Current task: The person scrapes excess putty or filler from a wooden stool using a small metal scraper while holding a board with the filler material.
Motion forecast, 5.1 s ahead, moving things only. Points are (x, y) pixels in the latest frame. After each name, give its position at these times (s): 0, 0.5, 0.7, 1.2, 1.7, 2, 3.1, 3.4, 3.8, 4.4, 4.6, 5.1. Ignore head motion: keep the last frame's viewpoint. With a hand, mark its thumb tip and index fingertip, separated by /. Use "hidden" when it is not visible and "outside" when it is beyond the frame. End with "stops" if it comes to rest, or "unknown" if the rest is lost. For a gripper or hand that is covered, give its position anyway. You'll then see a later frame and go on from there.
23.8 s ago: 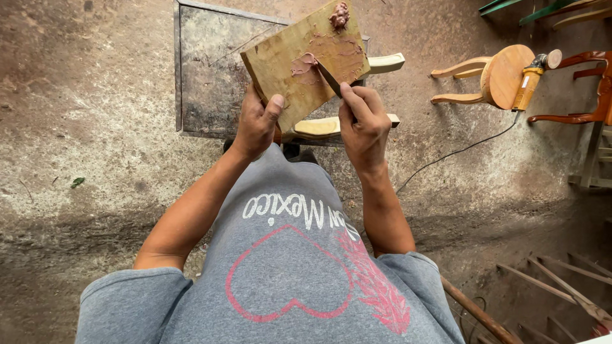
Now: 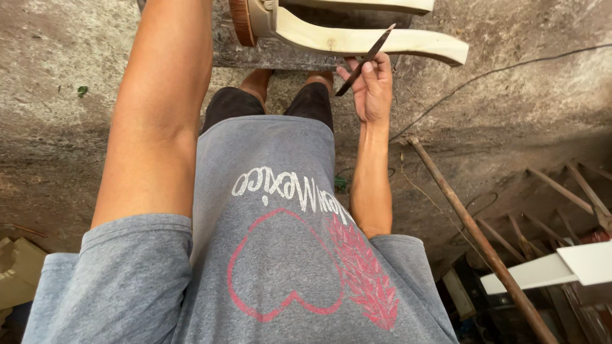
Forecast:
small dark metal scraper: (366, 59) (377, 51) (374, 62) outside outside outside outside outside outside outside outside outside
right hand: (366, 63)/(368, 52) (379, 55)/(379, 44) (376, 66)/(380, 56) (338, 8)/outside outside outside outside outside outside (267, 3)/outside (261, 26)/outside (275, 5)/outside

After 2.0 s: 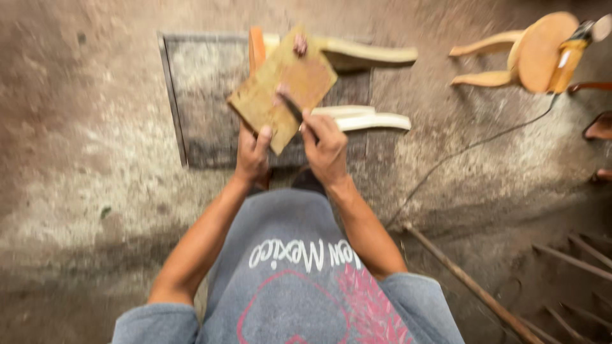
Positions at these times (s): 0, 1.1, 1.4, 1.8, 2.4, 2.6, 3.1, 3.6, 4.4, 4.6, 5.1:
yellowish wooden board with pink filler: (283, 88) (209, 20) (224, 33) (226, 35) (228, 31) (228, 26) (233, 31) (234, 33) (238, 30) (229, 22) (225, 2)
small dark metal scraper: (294, 109) (319, 117) (284, 114) (273, 107) (276, 122) (276, 126) (279, 123) (292, 134) (298, 136) (299, 134) (284, 86)
left hand: (267, 127)/(261, 105) (211, 65)/(203, 54) (221, 61)/(219, 55) (225, 63)/(218, 53) (228, 60)/(219, 52) (227, 58)/(221, 49) (234, 57)/(225, 49) (237, 61)/(230, 54) (240, 52)/(229, 45) (233, 46)/(224, 39) (226, 33)/(218, 24)
right hand: (307, 123)/(308, 111) (320, 128)/(322, 120) (290, 123)/(289, 111) (282, 120)/(279, 109) (283, 135)/(277, 122) (279, 148)/(271, 132) (288, 135)/(284, 123) (294, 150)/(297, 133) (301, 149)/(298, 135) (301, 140)/(296, 127) (290, 98)/(285, 86)

